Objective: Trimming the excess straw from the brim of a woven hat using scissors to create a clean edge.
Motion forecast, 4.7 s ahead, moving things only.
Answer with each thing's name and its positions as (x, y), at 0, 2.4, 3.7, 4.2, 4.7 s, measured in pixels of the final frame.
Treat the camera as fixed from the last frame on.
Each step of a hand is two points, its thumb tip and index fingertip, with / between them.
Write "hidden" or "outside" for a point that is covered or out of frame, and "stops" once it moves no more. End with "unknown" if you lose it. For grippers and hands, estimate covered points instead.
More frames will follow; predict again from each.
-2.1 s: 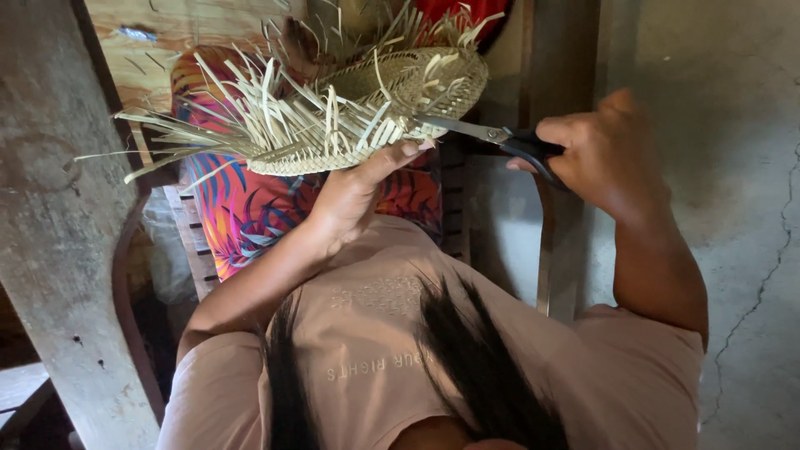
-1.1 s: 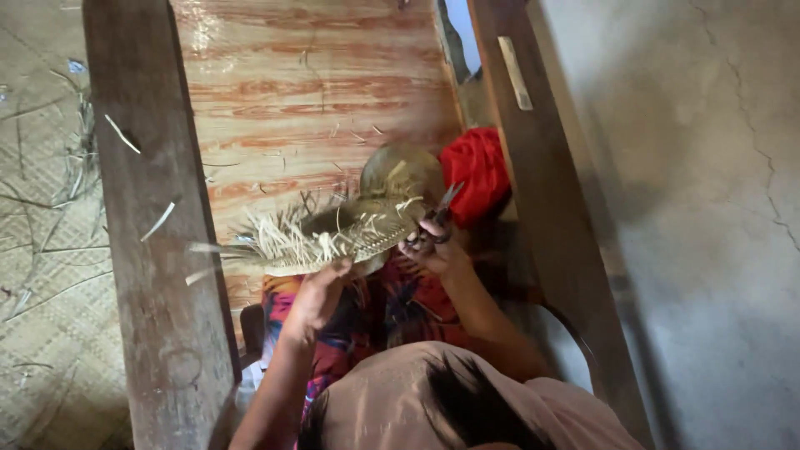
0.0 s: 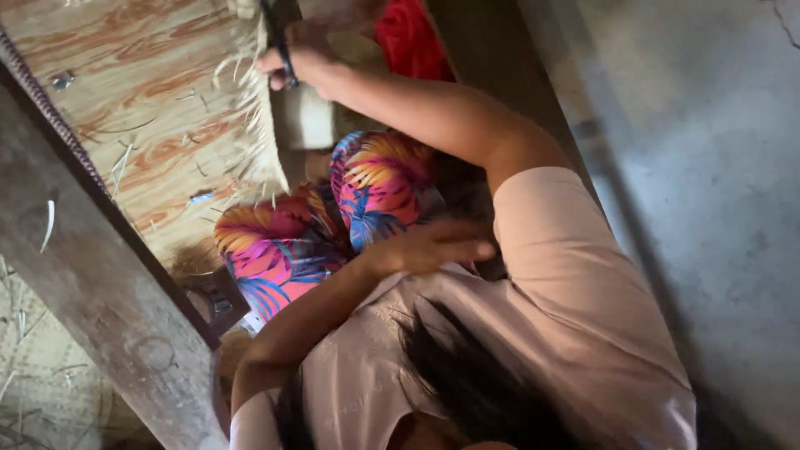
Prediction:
woven straw hat with frayed brim: (269, 106) hidden (304, 127) stops
black-handled scissors: (275, 35) hidden (358, 81) (353, 64) (349, 75)
left hand: (489, 252)/(506, 237) (499, 295)/(518, 261) (534, 327)/(509, 334) (528, 241)/(547, 268) (556, 222)/(560, 230)

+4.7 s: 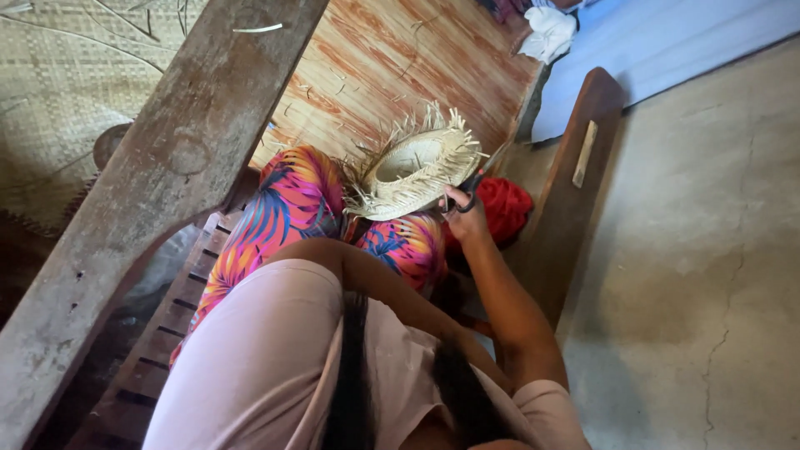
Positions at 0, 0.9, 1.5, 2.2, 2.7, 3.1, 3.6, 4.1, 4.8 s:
woven straw hat with frayed brim: (415, 169) (431, 171) (429, 172) (430, 172) (427, 166) (426, 171) (440, 194) (405, 202) (526, 176)
black-handled scissors: (475, 181) (501, 182) (492, 190) (490, 203) (463, 223) (468, 232) (490, 229) (476, 265) (465, 245)
left hand: (496, 393)/(491, 401) (479, 395)/(499, 414) (476, 406)/(475, 407) (480, 375)/(481, 385) (499, 382)/(487, 383) (428, 293)/(432, 292) (370, 183)/(387, 196) (346, 284)/(349, 258) (456, 161)/(451, 161)
right hand: (446, 188)/(450, 186) (470, 186)/(475, 187) (462, 192)/(467, 194) (462, 203)/(468, 204) (441, 214)/(445, 219) (450, 219)/(454, 225) (463, 222)/(466, 219) (444, 293)/(435, 295) (452, 249)/(441, 243)

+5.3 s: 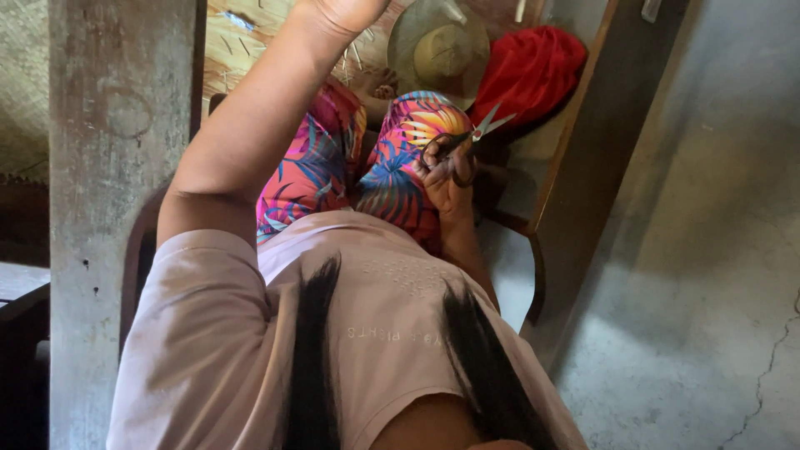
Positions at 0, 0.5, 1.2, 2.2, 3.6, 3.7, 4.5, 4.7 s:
woven straw hat with frayed brim: hidden hidden (359, 90) (336, 91) (314, 104) stops
black-handled scissors: (475, 135) (480, 147) (513, 125) (433, 202) (450, 189) (451, 189) (452, 180) (449, 180)
right hand: (461, 147)/(442, 138) (460, 162)/(442, 139) (483, 133)/(484, 122) (440, 223)/(453, 206) (475, 215)/(474, 197) (477, 213)/(474, 197) (464, 197)/(476, 199) (454, 199)/(482, 210)

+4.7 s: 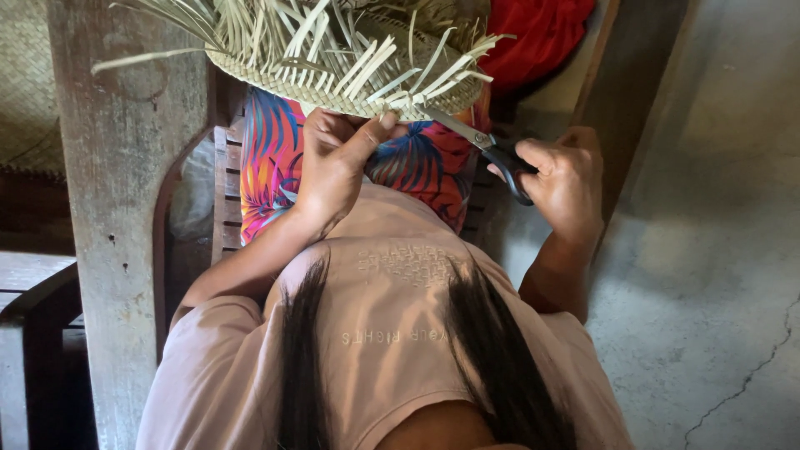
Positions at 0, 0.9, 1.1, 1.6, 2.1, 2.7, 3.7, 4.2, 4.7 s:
woven straw hat with frayed brim: (348, 60) (353, 58) (354, 56) (355, 60) (354, 66) (352, 75) (357, 73) stops
black-handled scissors: (485, 141) (492, 139) (495, 143) (485, 143) (483, 143) (485, 147) (485, 144) (504, 136) (490, 138)
left hand: (393, 118)/(392, 109) (395, 115)/(396, 126) (393, 117)/(393, 125) (398, 119)/(398, 125) (397, 124)/(398, 129) (397, 133)/(397, 132) (403, 135)/(395, 114) (402, 124)/(401, 121) (401, 125)/(399, 126)
right hand: (490, 161)/(521, 170) (493, 165)/(520, 165) (494, 166)/(521, 163) (506, 164)/(514, 163) (519, 164)/(521, 174) (531, 161)/(541, 178) (528, 163)/(534, 179) (515, 153)/(541, 164) (539, 158)/(529, 161)

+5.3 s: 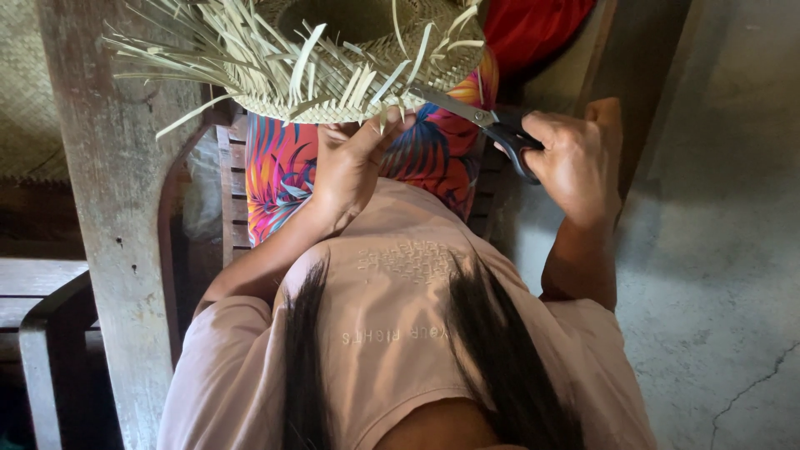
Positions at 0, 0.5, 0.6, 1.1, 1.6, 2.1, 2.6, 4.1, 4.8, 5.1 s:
woven straw hat with frayed brim: (350, 60) (356, 48) (359, 48) (357, 50) (358, 48) (363, 48) (367, 54) (384, 44) (411, 49) (385, 38)
black-handled scissors: (488, 119) (504, 116) (496, 123) (493, 121) (490, 117) (486, 114) (488, 120) (507, 124) (546, 129) (544, 117)
left hand: (398, 119)/(393, 111) (400, 104)/(401, 101) (401, 104)/(401, 100) (403, 106)/(399, 94) (394, 105)/(390, 94) (404, 108)/(402, 97) (402, 114)/(398, 103) (420, 98)/(417, 103) (446, 99)/(451, 93) (448, 90)/(445, 80)
right hand: (529, 136)/(534, 147) (511, 139)/(543, 141) (504, 146)/(536, 144) (508, 141)/(543, 150) (511, 136)/(543, 145) (520, 131)/(531, 140) (540, 133)/(546, 153) (550, 142)/(554, 162) (565, 143)/(582, 161) (575, 145)/(581, 145)

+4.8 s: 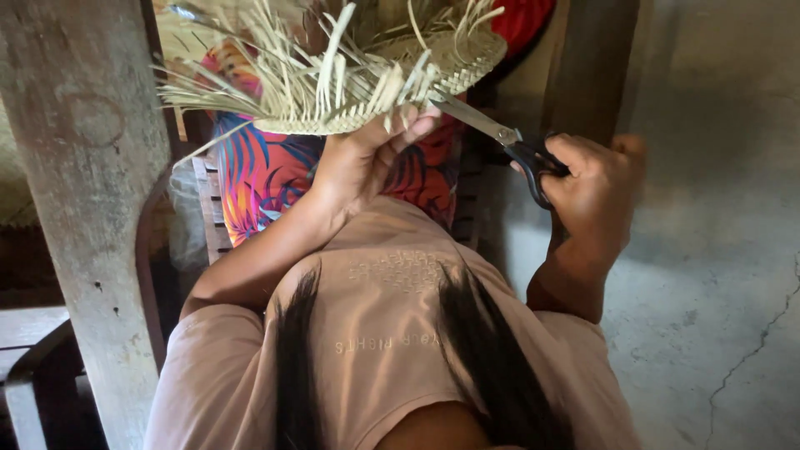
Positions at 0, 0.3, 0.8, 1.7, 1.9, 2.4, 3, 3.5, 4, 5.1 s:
woven straw hat with frayed brim: (369, 75) (342, 66) (362, 65) (373, 71) (370, 72) (363, 67) (372, 59) (377, 54) (348, 44) (337, 15)
black-handled scissors: (509, 138) (506, 127) (494, 131) (493, 129) (492, 130) (482, 134) (488, 122) (531, 31) outside (484, 90)
left hand: (409, 119)/(413, 112) (409, 110)/(406, 101) (408, 112)/(402, 99) (413, 124)/(413, 105) (416, 128)/(410, 104) (416, 118)/(416, 105) (425, 112)/(423, 98) (403, 99)/(403, 99) (379, 102)/(394, 99) (391, 82)/(381, 55)
right hand: (529, 150)/(546, 166) (538, 150)/(543, 150) (537, 153)/(539, 157) (531, 151)/(537, 150) (511, 151)/(538, 161) (486, 163)/(530, 169) (492, 154)/(529, 160) (474, 76)/(490, 65) (443, 23)/(462, 14) (533, 113)/(518, 101)

